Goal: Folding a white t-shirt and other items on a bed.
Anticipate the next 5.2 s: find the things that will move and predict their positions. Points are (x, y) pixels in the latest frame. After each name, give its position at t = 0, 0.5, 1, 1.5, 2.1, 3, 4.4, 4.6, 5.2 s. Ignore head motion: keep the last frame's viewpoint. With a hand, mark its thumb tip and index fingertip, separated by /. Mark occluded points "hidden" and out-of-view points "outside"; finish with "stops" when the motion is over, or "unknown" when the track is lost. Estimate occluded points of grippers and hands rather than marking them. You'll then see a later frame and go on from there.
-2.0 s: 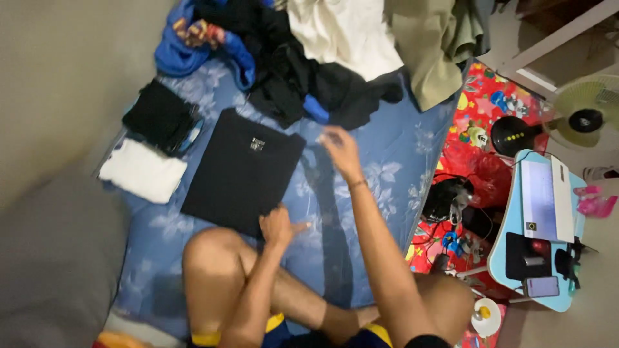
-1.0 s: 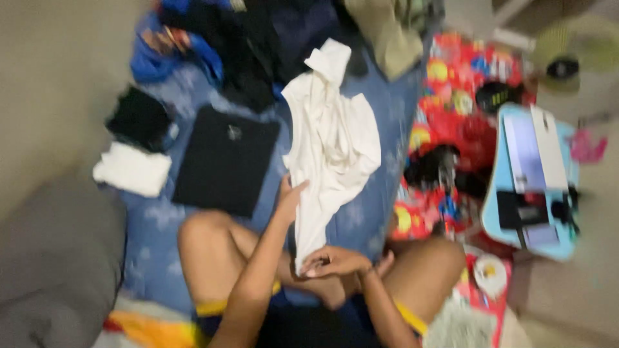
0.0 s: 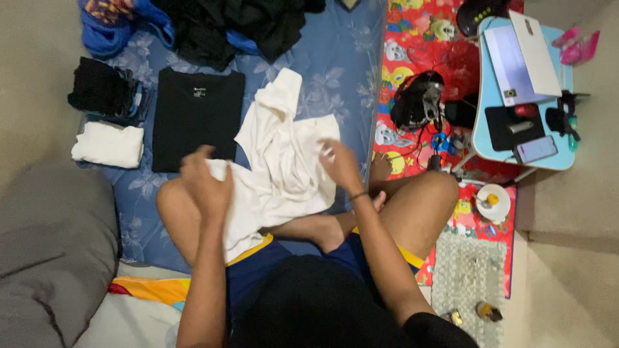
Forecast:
white t-shirt: (282, 164) (278, 168) (333, 149) (303, 131) (308, 149) (306, 158) outside outside (298, 68)
left hand: (236, 165)/(224, 155) (331, 192)/(302, 157) (346, 140)/(337, 101) (324, 191)/(316, 172) (247, 158)/(254, 169) (254, 168)/(244, 152) unknown
right hand: (319, 159)/(319, 143) (337, 146)/(341, 136) (357, 185)/(368, 162) (338, 187)/(335, 173) (405, 185)/(414, 179) (397, 167)/(395, 154) outside outside (383, 152)/(380, 153)

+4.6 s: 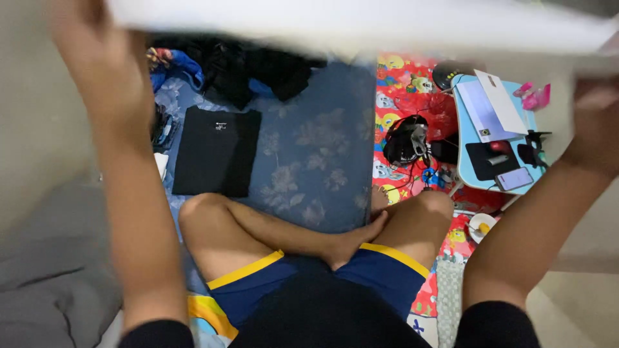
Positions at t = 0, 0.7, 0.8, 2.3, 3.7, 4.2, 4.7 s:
white t-shirt: (353, 24) (296, 118) (297, 118) (299, 120) (301, 134) (298, 133) (306, 134)
left hand: (146, 62)/(151, 41) (204, 194)/(203, 188) (205, 198)/(203, 193) (235, 59)/(223, 59) (210, 102)/(196, 103) (226, 164)/(223, 170) (235, 199)/(227, 199)
right hand: (567, 77)/(556, 75) (374, 187)/(371, 189) (372, 195)/(371, 193) (322, 191)/(336, 183) (323, 193)/(339, 188) (330, 189)/(340, 189) (362, 198)/(376, 196)

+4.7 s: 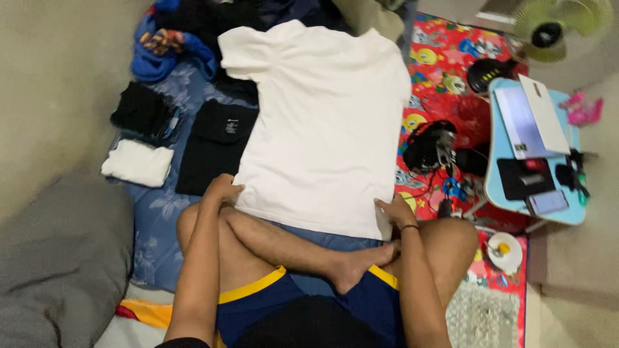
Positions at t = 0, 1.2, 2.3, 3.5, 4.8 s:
white t-shirt: (324, 126) (324, 127) (318, 130) (315, 134) (316, 137)
left hand: (243, 187)/(234, 186) (314, 201)/(308, 188) (354, 174)/(346, 168) stops
right hand: (376, 200)/(391, 198) (382, 210)/(393, 194) (407, 112)/(392, 116) (415, 124)/(414, 126) (417, 126)/(413, 125)

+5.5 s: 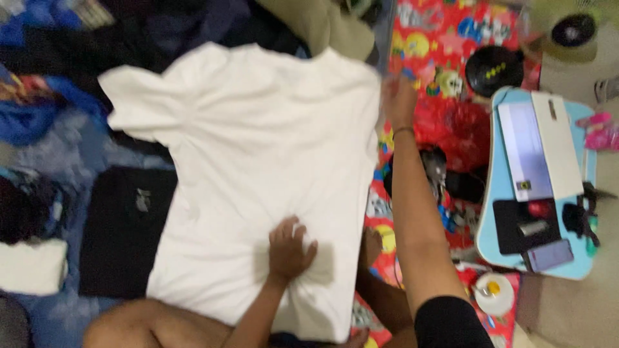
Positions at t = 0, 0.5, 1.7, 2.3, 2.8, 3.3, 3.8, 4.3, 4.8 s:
white t-shirt: (271, 184) (251, 177) (242, 165) (245, 177) (260, 187) (275, 175) (269, 175) (276, 183) (292, 190)
left hand: (315, 240)/(304, 226) (309, 234)/(298, 222) (140, 132)/(132, 127) (148, 143)/(138, 137) (266, 268)/(264, 259) (188, 253)/(166, 241) (163, 258)/(158, 248) (318, 298)/(310, 279) (369, 292)/(363, 289)
right hand: (387, 84)/(390, 80) (281, 55)/(283, 32) (125, 99)/(125, 101) (118, 81)/(82, 53) (363, 244)/(381, 231) (350, 269)/(360, 276) (354, 288)/(362, 285) (353, 302)/(358, 293) (418, 239)/(407, 230)

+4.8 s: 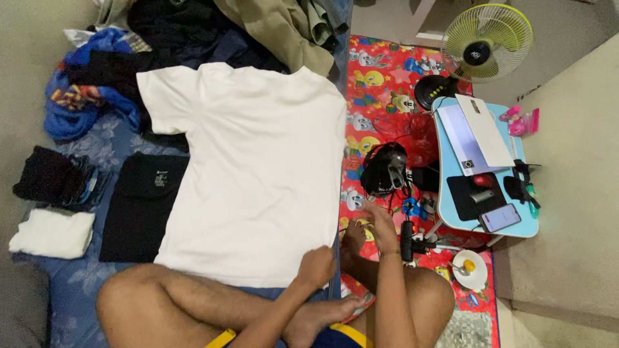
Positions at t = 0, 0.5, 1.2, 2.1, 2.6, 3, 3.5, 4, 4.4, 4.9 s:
white t-shirt: (256, 169) (252, 165) (241, 151) (250, 159) (247, 172) (242, 164) (217, 158) (222, 159) (233, 162) (238, 169)
left hand: (332, 260)/(328, 259) (343, 280)/(325, 273) (325, 262)/(314, 258) (328, 269)/(332, 251) (340, 287)/(324, 270) (327, 267)/(318, 265) (266, 263)/(261, 265) (246, 265)/(238, 252) (259, 219)/(259, 224) (255, 243)/(251, 240)
right hand: (368, 207)/(360, 205) (347, 148)/(342, 156) (353, 139)/(354, 137) (364, 142)/(362, 150) (350, 155)/(347, 153) (355, 115)/(356, 98) (242, 91)/(231, 70) (278, 194)/(285, 177) (284, 266)/(298, 268) (285, 268)/(290, 279)

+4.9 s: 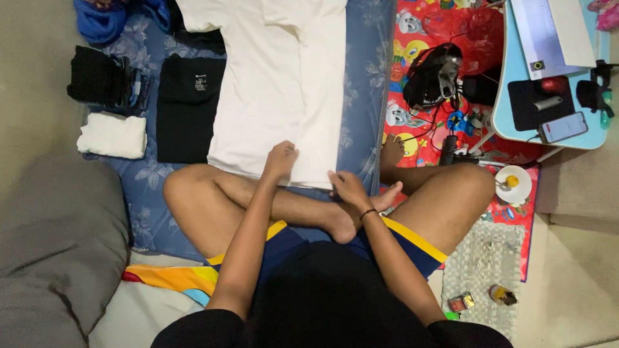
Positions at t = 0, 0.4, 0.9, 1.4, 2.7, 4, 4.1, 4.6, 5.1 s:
white t-shirt: (282, 75) (279, 77) (279, 74) (280, 74) (282, 46) (288, 26) (290, 32) (283, 32) (283, 38)
left hand: (298, 151)/(294, 149) (283, 157)/(279, 155) (296, 93)/(298, 106) (292, 111)/(283, 117) (275, 56)/(266, 48) outside outside outside/(259, 3) outside/(261, 7)
right hand: (327, 175)/(330, 186) (321, 175)/(325, 186) (319, 177)/(329, 183) (322, 176)/(328, 189) (356, 31)/(358, 22) outside outside outside outside

